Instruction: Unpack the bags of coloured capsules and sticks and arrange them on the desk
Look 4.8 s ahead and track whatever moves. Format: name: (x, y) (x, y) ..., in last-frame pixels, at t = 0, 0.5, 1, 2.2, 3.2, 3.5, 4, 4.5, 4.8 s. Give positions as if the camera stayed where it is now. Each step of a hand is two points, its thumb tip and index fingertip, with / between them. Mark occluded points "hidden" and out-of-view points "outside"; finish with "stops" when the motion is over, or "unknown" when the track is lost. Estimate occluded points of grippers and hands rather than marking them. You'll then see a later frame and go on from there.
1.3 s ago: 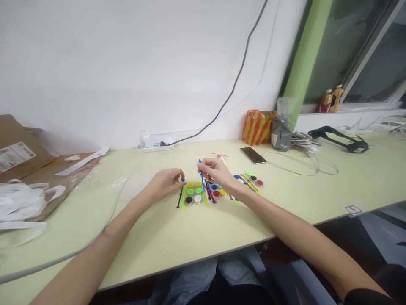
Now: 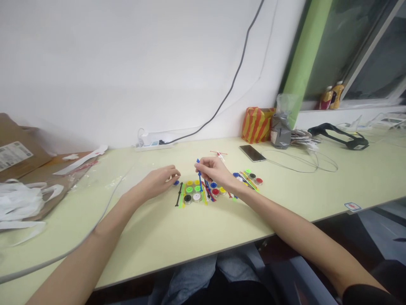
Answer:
blue stick: (200, 175) (200, 176) (194, 176) (179, 199) (180, 199) (181, 200) (183, 200) (183, 196) (183, 196)
left hand: (179, 178)/(181, 180) (178, 180)/(180, 185) (194, 180)/(190, 188) (179, 191)/(175, 195) (181, 192)/(176, 197) (183, 192)/(176, 197) (182, 192)/(177, 197) (183, 186)/(176, 192) (185, 183)/(178, 190)
right hand: (192, 165)/(199, 173) (192, 165)/(199, 174) (190, 173)/(196, 176) (199, 170)/(195, 169) (201, 168)/(198, 168) (202, 168)/(198, 168) (202, 169)/(197, 169) (219, 152)/(213, 150) (220, 152)/(220, 150)

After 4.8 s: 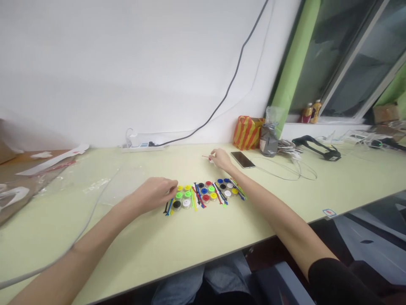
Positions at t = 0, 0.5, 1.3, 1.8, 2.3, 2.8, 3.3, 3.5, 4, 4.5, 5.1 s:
white stick: hidden hidden (198, 179) (205, 193) (208, 188) (208, 188) (206, 189) (201, 195) (187, 198) (186, 187) (184, 185)
white round capsule: hidden hidden hidden (174, 176) (162, 193) (162, 197) (162, 198) hidden hidden hidden hidden
left hand: (175, 189)/(167, 196) (175, 182)/(172, 189) (181, 176)/(183, 179) (179, 178)/(179, 175) (164, 196)/(164, 194) (161, 200)/(163, 200) (179, 188)/(174, 191) (196, 197)/(194, 198) (189, 195)/(186, 199) (184, 187)/(180, 192) (185, 182)/(184, 188)
right hand: (212, 157)/(212, 155) (212, 159)/(212, 158) (190, 174)/(193, 176) (203, 157)/(202, 161) (209, 152)/(208, 156) (209, 152)/(208, 157) (205, 155)/(204, 159) (200, 160)/(199, 165) (193, 167)/(193, 167) (189, 175)/(192, 178) (191, 174)/(192, 176)

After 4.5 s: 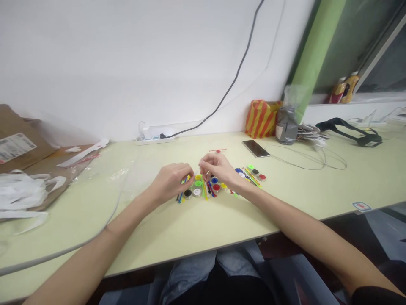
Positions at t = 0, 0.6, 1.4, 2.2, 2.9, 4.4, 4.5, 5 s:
white stick: (195, 176) (193, 175) (180, 193) (179, 195) hidden hidden hidden hidden
red stick: (218, 150) (218, 150) hidden hidden (204, 150) (193, 173) (190, 180) (180, 193)
red round capsule: (218, 152) (218, 152) hidden hidden (208, 152) (183, 164) (181, 163) (169, 153)
left hand: (193, 176)/(190, 181) (194, 171)/(193, 177) (184, 183)/(180, 188) (186, 181)/(180, 188) (191, 173)/(188, 178) (189, 168)/(183, 165) (188, 167)/(181, 163) (175, 156)/(174, 154)
right hand: (197, 164)/(201, 167) (199, 163)/(201, 166) (210, 160)/(206, 160) (213, 156)/(208, 157) (208, 154)/(207, 153) (192, 161)/(197, 169) (188, 162)/(193, 174) (182, 177)/(187, 179)

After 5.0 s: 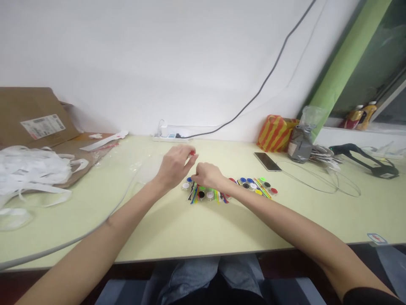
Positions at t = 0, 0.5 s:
right hand: (195, 177)/(198, 179) (204, 173)/(207, 179)

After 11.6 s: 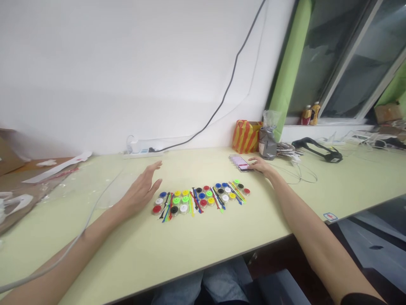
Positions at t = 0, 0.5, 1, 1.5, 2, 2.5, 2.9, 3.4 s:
right hand: (247, 168)/(248, 161) (245, 160)/(241, 162) (243, 161)/(238, 162) (243, 161)/(238, 162) (244, 160)/(240, 163) (241, 160)/(239, 161) (244, 158)/(241, 157) (245, 158)/(243, 164)

